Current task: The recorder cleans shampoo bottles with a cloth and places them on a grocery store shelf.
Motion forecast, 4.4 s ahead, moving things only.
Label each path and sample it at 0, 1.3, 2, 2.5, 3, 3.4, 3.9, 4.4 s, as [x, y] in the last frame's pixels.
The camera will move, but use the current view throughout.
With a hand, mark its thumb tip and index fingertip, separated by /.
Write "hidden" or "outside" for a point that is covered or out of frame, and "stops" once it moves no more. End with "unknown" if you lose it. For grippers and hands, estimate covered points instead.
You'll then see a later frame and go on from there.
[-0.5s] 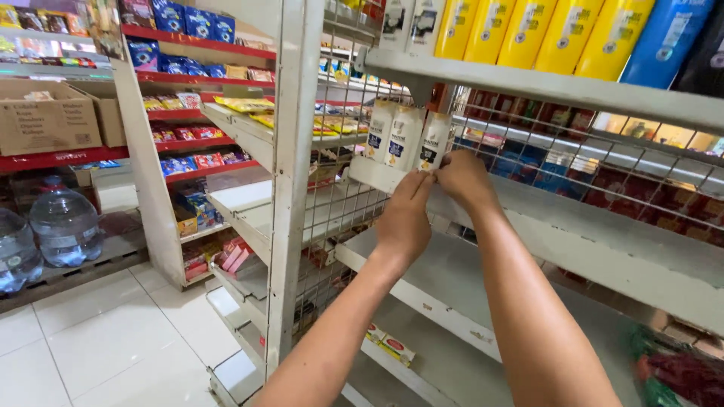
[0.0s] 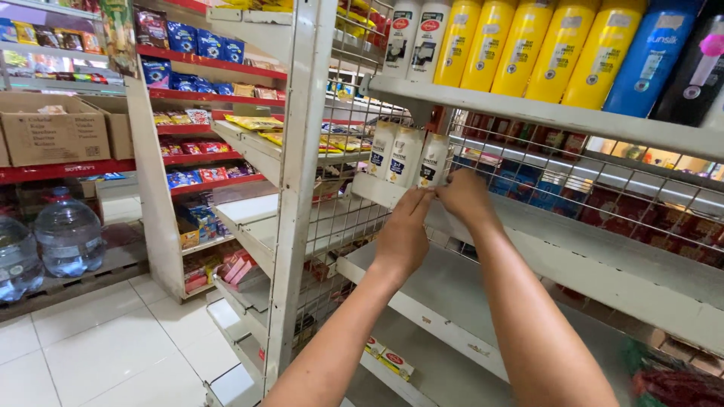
red and white checked cloth: [679, 389] hidden hidden hidden hidden outside outside outside
left hand: [414, 224]/[428, 193] outside outside outside outside outside outside outside
right hand: [433, 188]/[445, 188] outside outside outside outside outside outside outside

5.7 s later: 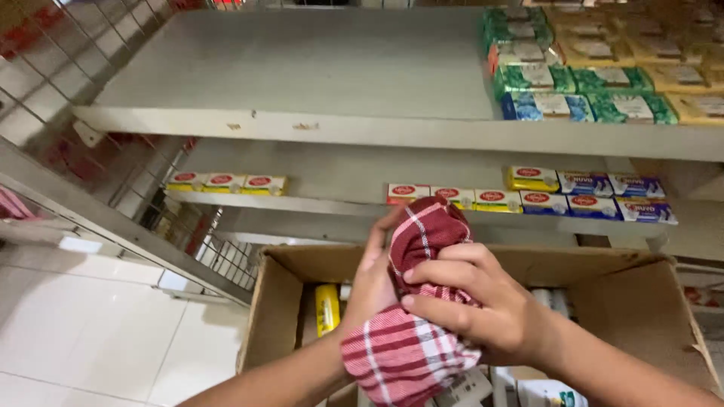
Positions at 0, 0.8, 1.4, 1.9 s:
white Pantene bottle with black label: [416, 288] [420, 256] [425, 269] [428, 297]
red and white checked cloth: [412, 311] [393, 332] [390, 322] [451, 248]
left hand: [402, 235]/[405, 209] [393, 241]/[417, 225] [367, 231]/[389, 209] [389, 240]/[444, 237]
right hand: [431, 319]/[414, 296] [417, 322]/[406, 307] [414, 320]/[390, 308] [429, 268]/[414, 220]

